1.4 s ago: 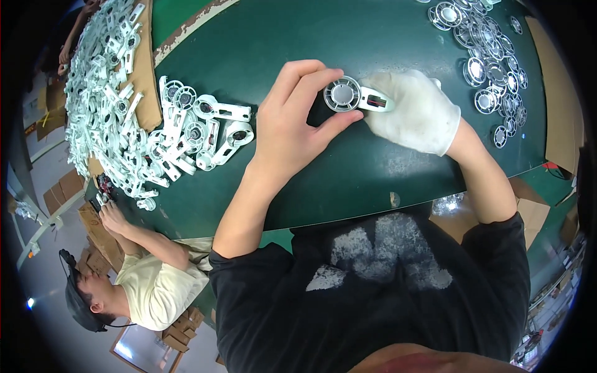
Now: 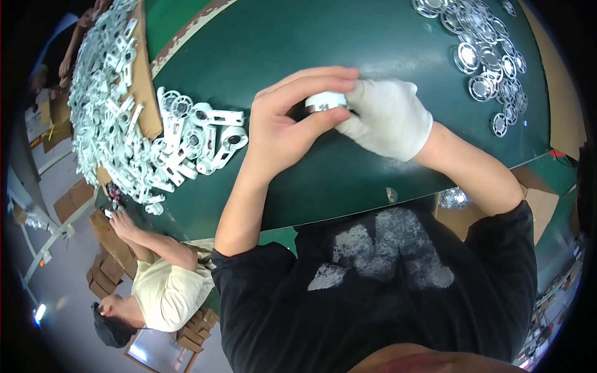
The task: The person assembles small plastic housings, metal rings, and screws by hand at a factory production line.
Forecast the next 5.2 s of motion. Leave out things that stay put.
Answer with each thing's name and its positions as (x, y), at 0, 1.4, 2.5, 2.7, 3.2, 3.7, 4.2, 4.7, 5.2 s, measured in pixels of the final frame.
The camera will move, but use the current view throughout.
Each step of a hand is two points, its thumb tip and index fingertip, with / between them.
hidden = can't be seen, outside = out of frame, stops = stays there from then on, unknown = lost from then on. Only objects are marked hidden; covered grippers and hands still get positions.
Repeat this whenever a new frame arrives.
pale green plastic fan housing: (334, 101) outside outside outside hidden hidden hidden hidden hidden
pale green plastic fan housing: (216, 116) (314, 65) (370, 10) (366, 14) (357, 33) (346, 59) (338, 79) (342, 82) (345, 87)
round chrome grille ring: (326, 106) outside outside outside hidden hidden hidden hidden hidden
round chrome grille ring: hidden hidden (306, 56) (302, 61) (292, 73) (297, 90) (277, 105) (321, 81) (323, 88)
left hand: (345, 114)/(347, 85) (275, 72)/(272, 56) (322, 68)/(303, 51) (319, 64)/(305, 56) (296, 88)/(276, 61) (309, 94)/(295, 82) (304, 95)/(293, 81) (332, 99)/(319, 57) (331, 111)/(326, 64)
right hand: (329, 116)/(332, 102) (331, 78)/(324, 47) (359, 28)/(359, 25) (358, 31)/(358, 28) (354, 52)/(352, 34) (353, 70)/(351, 51) (350, 86)/(343, 64) (349, 95)/(346, 93) (347, 102)/(349, 96)

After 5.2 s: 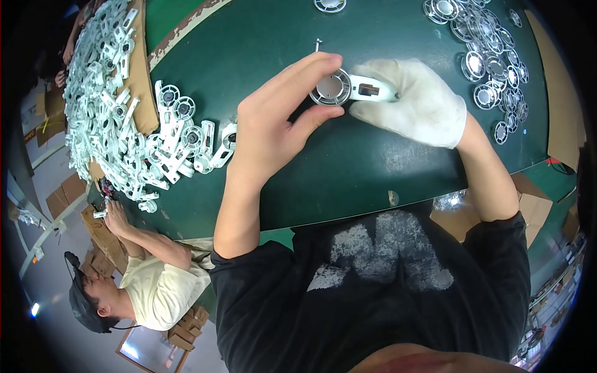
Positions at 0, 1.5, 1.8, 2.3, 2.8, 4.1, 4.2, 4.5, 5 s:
pale green plastic fan housing: (226, 145) (226, 145) (234, 136) (398, 16) (378, 72) (364, 83) (362, 88) (360, 83) hidden
round chrome grille ring: (329, 4) (329, 4) (329, 4) outside (351, 66) (347, 94) (345, 96) (339, 90) hidden
left hand: (337, 111)/(336, 63) (172, 50)/(171, 33) (246, 131)/(239, 111) (337, 8)/outside (352, 87)/(362, 43) (356, 107)/(364, 53) (365, 104)/(367, 64) (357, 91)/(361, 68) outside
right hand: (355, 102)/(355, 96) (345, 85)/(341, 64) (341, 94)/(333, 75) (381, 27)/(383, 14) (370, 74)/(369, 65) (342, 106)/(338, 93) (344, 105)/(343, 90) (340, 103)/(354, 90) (344, 98)/(353, 80)

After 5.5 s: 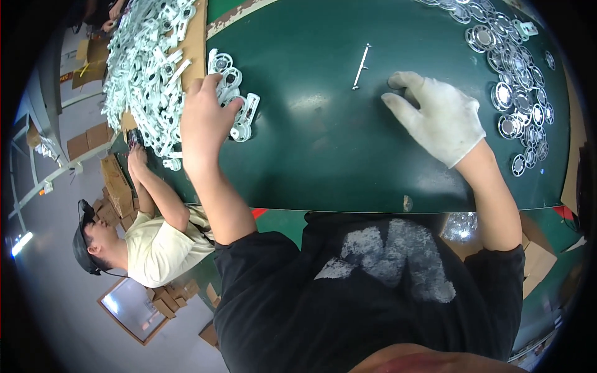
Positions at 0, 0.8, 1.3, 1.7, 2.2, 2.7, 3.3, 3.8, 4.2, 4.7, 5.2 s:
pale green plastic fan housing: hidden (441, 49) (464, 31) (434, 63) (425, 89) (422, 86) (416, 83) (420, 87) (412, 86) outside outside
pale green plastic fan housing: (245, 119) (245, 119) (245, 119) (245, 119) (245, 119) (245, 119) (245, 119) (245, 119) (245, 119) (245, 119) (280, 107)
round chrome grille ring: hidden hidden outside (384, 39) (389, 82) (385, 83) (387, 96) (378, 97) (378, 95) hidden hidden
left hand: (238, 97)/(223, 76) (409, 53)/(405, 34) outside (398, 58)/(395, 18) (400, 105)/(401, 63) (404, 106)/(396, 62) (406, 128)/(407, 68) (395, 107)/(400, 75) (398, 103)/(397, 75) outside (277, 120)/(267, 106)
right hand: (393, 97)/(399, 86) (395, 70)/(407, 40) (430, 35)/(433, 39) (424, 70)/(421, 63) (402, 95)/(405, 83) (400, 98)/(405, 83) (378, 105)/(382, 91) (381, 103)/(389, 89) (385, 102)/(392, 86) (395, 78)/(396, 57) (381, 98)/(372, 68)

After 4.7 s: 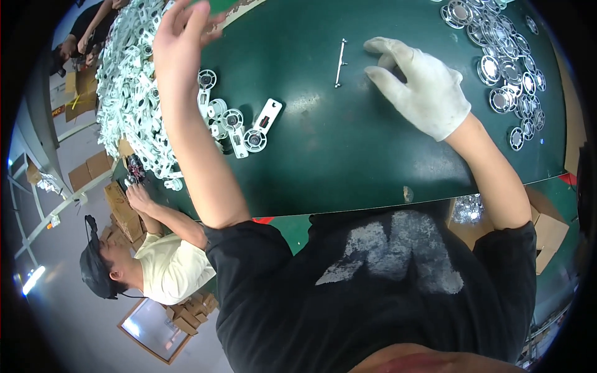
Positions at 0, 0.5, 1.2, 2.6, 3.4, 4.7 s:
pale green plastic fan housing: (262, 127) (260, 122) (411, 14) (397, 48) (407, 62) hidden
round chrome grille ring: hidden outside outside (371, 42) (389, 64) hidden
left hand: (210, 8)/(209, 4) (264, 132)/(252, 120) outside (386, 67)/(385, 21) (386, 85)/(400, 31) outside
right hand: (374, 71)/(372, 49) (361, 95)/(347, 65) (396, 30)/(408, 6) (396, 63)/(394, 37) (381, 68)/(389, 97) (387, 51)/(385, 35)

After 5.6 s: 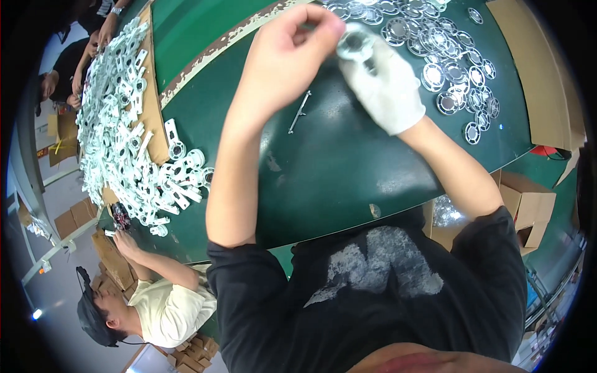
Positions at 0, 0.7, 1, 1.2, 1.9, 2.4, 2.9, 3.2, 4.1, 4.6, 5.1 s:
pale green plastic fan housing: (359, 49) (364, 59) (337, 104) (335, 106) (336, 108) (330, 108) (326, 110) (323, 100) (303, 105) (177, 39) (177, 39)
round chrome grille ring: hidden (315, 61) (322, 101) (327, 104) (325, 106) (321, 108) (325, 112) (321, 109) (292, 96) hidden hidden
left hand: (335, 26)/(328, 19) (319, 74)/(321, 39) (312, 118)/(332, 94) (327, 123)/(339, 113) (332, 125)/(326, 94) (332, 122)/(318, 105) (328, 129)/(316, 122) (328, 129)/(317, 98) (293, 84)/(299, 75) (178, 131)/(163, 138) (305, 91)/(303, 57)
right hand: (345, 59)/(349, 36) (354, 66)/(361, 64) (342, 109)/(345, 99) (341, 114)/(343, 103) (343, 114)/(342, 102) (337, 123)/(341, 117) (322, 127)/(342, 134) (314, 117)/(324, 118) (318, 120)/(326, 100) (324, 118)/(324, 113) (322, 97)/(308, 72)

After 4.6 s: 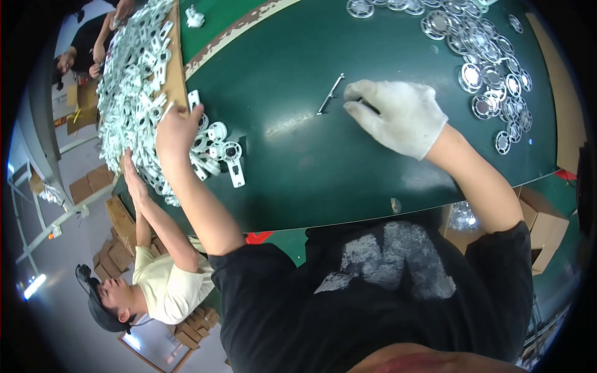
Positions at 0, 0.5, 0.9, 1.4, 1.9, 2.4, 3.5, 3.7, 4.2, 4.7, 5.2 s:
pale green plastic fan housing: hidden (344, 71) (411, 25) (376, 83) (359, 102) (355, 103) (355, 97) (354, 102) (318, 94) outside outside
round chrome grille ring: (360, 7) (360, 7) (351, 13) (350, 76) (342, 98) (343, 104) (353, 109) (350, 112) (310, 82) hidden hidden
left hand: (199, 105)/(184, 110) (337, 73)/(337, 38) (357, 16)/(354, 2) (352, 71)/(352, 60) (352, 111)/(340, 77) (353, 118)/(342, 84) (366, 132)/(348, 80) (360, 118)/(357, 87) (313, 67)/(314, 64) (209, 81)/(187, 93) (347, 71)/(341, 31)
right hand: (354, 104)/(354, 98) (354, 82)/(342, 54) (389, 29)/(402, 4) (368, 80)/(373, 62) (363, 107)/(365, 92) (362, 110)/(362, 89) (346, 123)/(353, 117) (349, 122)/(355, 107) (349, 108)/(353, 85) (352, 108)/(349, 99) (354, 80)/(353, 49)

